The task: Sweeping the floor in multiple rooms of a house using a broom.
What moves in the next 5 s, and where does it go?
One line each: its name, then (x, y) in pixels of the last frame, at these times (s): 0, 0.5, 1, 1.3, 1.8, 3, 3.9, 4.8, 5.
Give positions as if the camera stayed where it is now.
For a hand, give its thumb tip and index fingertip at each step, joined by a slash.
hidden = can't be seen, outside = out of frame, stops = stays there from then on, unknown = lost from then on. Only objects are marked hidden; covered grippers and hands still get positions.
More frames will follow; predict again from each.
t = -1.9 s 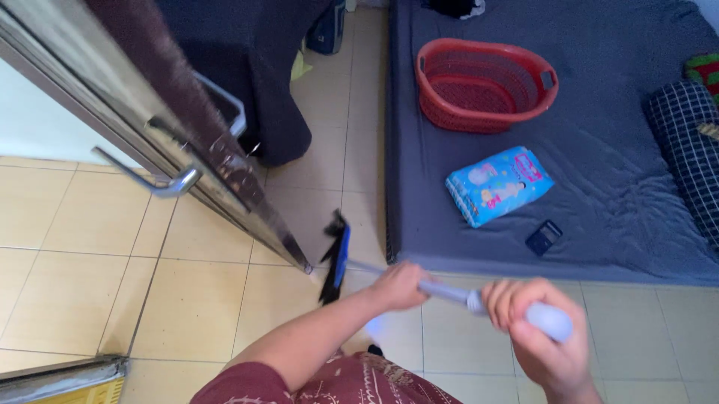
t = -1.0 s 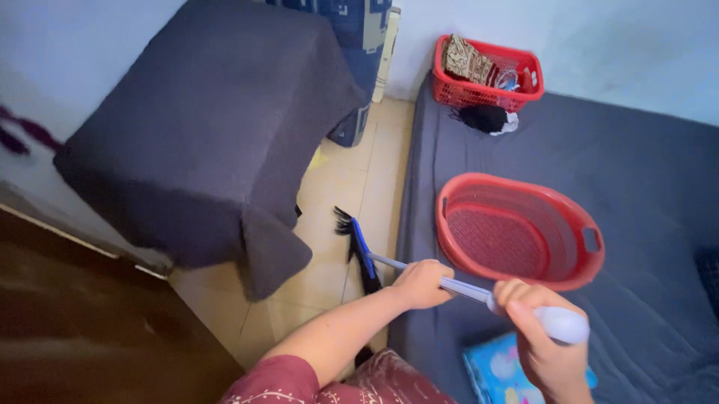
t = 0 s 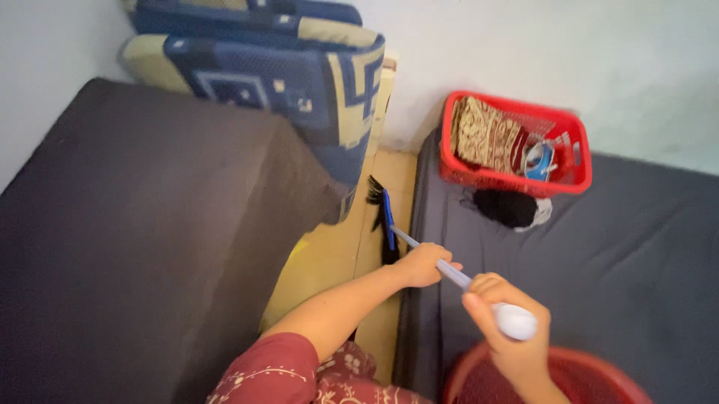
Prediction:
blue broom with black bristles: (416, 246) (462, 222) (461, 303) (442, 243) (399, 302) (354, 398) (377, 363) (336, 328) (316, 389)
left hand: (461, 267)/(440, 269) (474, 246)/(470, 239) (511, 336)/(497, 339) (459, 270)/(452, 268) (432, 327)/(424, 322) (411, 388)/(402, 395) (419, 393)/(412, 385) (371, 336)/(365, 328) (365, 380)/(360, 372)
right hand: (469, 295)/(476, 309) (465, 232)/(474, 239) (540, 374)/(573, 379) (442, 334)/(466, 326) outside outside outside outside outside

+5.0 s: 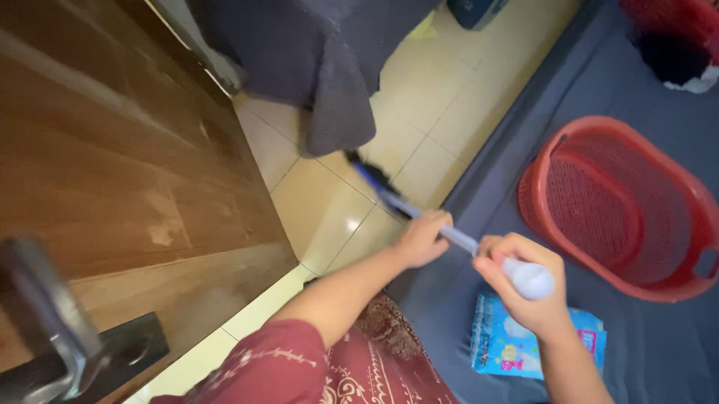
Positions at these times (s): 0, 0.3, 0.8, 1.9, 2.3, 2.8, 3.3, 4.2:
blue broom with black bristles: (416, 214) (361, 248) (268, 186) (317, 202) (337, 275) (384, 263) (342, 350) (291, 392)
left hand: (449, 237)/(447, 228) (431, 254)/(412, 261) (298, 190)/(288, 191) (362, 230)/(357, 217) (415, 271)/(405, 262) (424, 291)/(413, 284) (418, 368)/(401, 358) (354, 395)/(344, 392)
right hand: (475, 260)/(492, 267) (469, 291)/(481, 295) (249, 239)/(264, 230) (353, 269)/(361, 266) (429, 276)/(427, 275) (387, 363)/(398, 359) outside outside

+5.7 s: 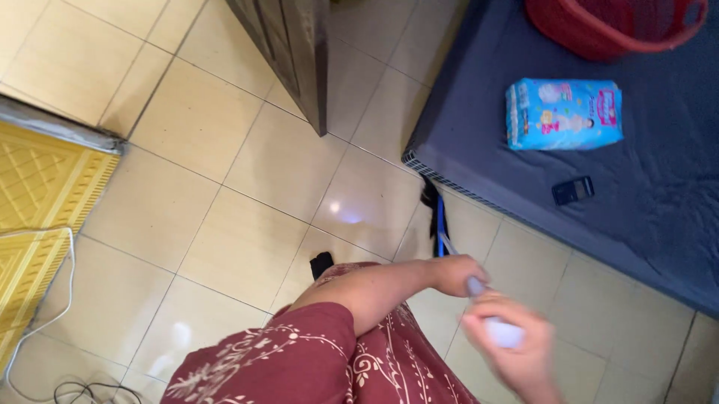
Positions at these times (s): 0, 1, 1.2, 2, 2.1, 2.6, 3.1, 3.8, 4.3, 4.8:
blue broom with black bristles: (452, 251) (411, 247) (449, 279) (350, 210) (321, 200) (271, 278) (223, 233) (253, 233) (161, 90) (182, 246)
left hand: (487, 299)/(479, 293) (487, 303)/(478, 294) (504, 332)/(508, 327) (398, 244)/(401, 243) (373, 230)/(378, 225) (337, 246)/(327, 234) (282, 199)/(279, 207) (310, 188)/(306, 202) (250, 93)/(236, 93) (236, 206)/(234, 216)
right hand: (484, 321)/(491, 316) (618, 326)/(615, 330) (550, 344)/(551, 341) (439, 274)/(438, 282) (411, 247)/(412, 254) (401, 194)/(378, 213) (263, 298)/(279, 292) (266, 145)/(285, 162) (222, 78)/(233, 83) (175, 159)/(189, 177)

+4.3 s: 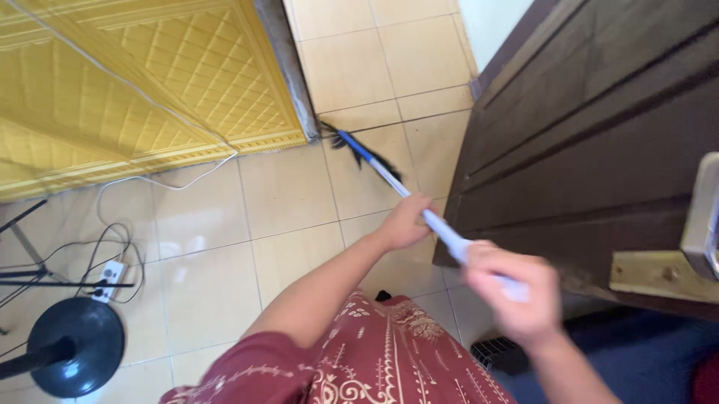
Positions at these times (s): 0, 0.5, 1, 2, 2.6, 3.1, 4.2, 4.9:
blue broom with black bristles: (404, 193) (290, 255) (358, 157) (348, 108) (408, 171) (459, 100) (455, 77) outside
left hand: (437, 225)/(429, 216) (337, 253)/(328, 257) (403, 189)/(397, 188) (377, 155)/(366, 151) (438, 228)/(440, 228) (482, 150)/(482, 149) (480, 134)/(478, 132) (454, 58)/(446, 51)
right hand: (471, 277)/(471, 280) (365, 233)/(358, 248) (423, 155)/(408, 177) (354, 169)/(362, 171) (467, 217)/(477, 234) (547, 188)/(541, 192) (516, 92)/(522, 113) outside

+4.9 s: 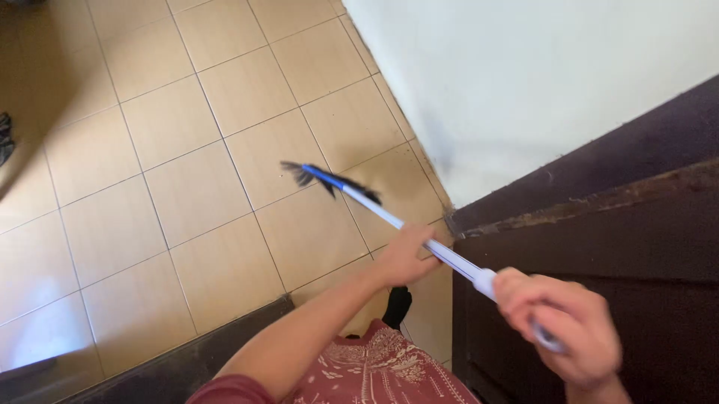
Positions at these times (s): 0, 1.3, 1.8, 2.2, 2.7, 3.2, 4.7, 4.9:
blue broom with black bristles: (398, 223) (275, 242) (224, 113) (174, 212) (142, 204) (56, 335) outside outside
left hand: (440, 259)/(431, 245) (322, 244)/(319, 243) (290, 138)/(284, 141) (256, 209)/(253, 211) (219, 186)/(218, 198) (148, 282)/(140, 285) (26, 379)/(26, 380) outside
right hand: (533, 309)/(510, 312) (346, 199)/(345, 214) (239, 147)/(243, 143) (227, 161)/(229, 166) (149, 200)/(154, 200) (68, 257)/(73, 264) outside outside

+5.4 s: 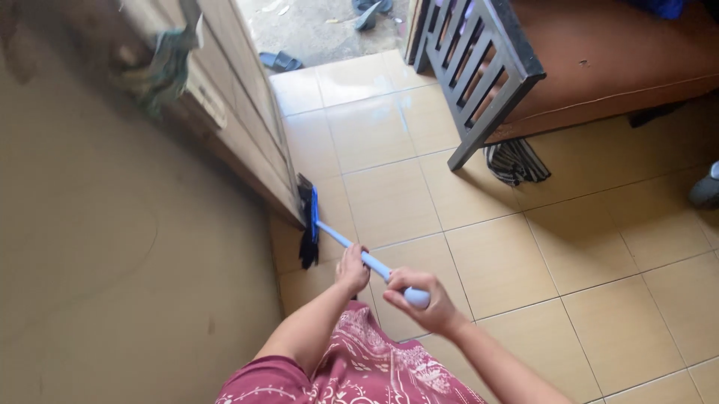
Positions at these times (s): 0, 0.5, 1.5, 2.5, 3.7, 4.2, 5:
blue broom with black bristles: (346, 244) (460, 235) (528, 250) (219, 198) (342, 140) (375, 157) (348, 188)
left hand: (368, 259)/(368, 247) (481, 272)/(483, 259) (543, 290)/(540, 278) (267, 205)/(258, 211) (373, 182)/(370, 178) (391, 201)/(388, 200) (374, 238)/(366, 230)
right hand: (389, 291)/(393, 292) (491, 281)/(498, 284) (578, 270)/(579, 276) (242, 218)/(247, 217) (375, 172)/(372, 174) (391, 213)/(390, 214) (384, 258)/(387, 258)

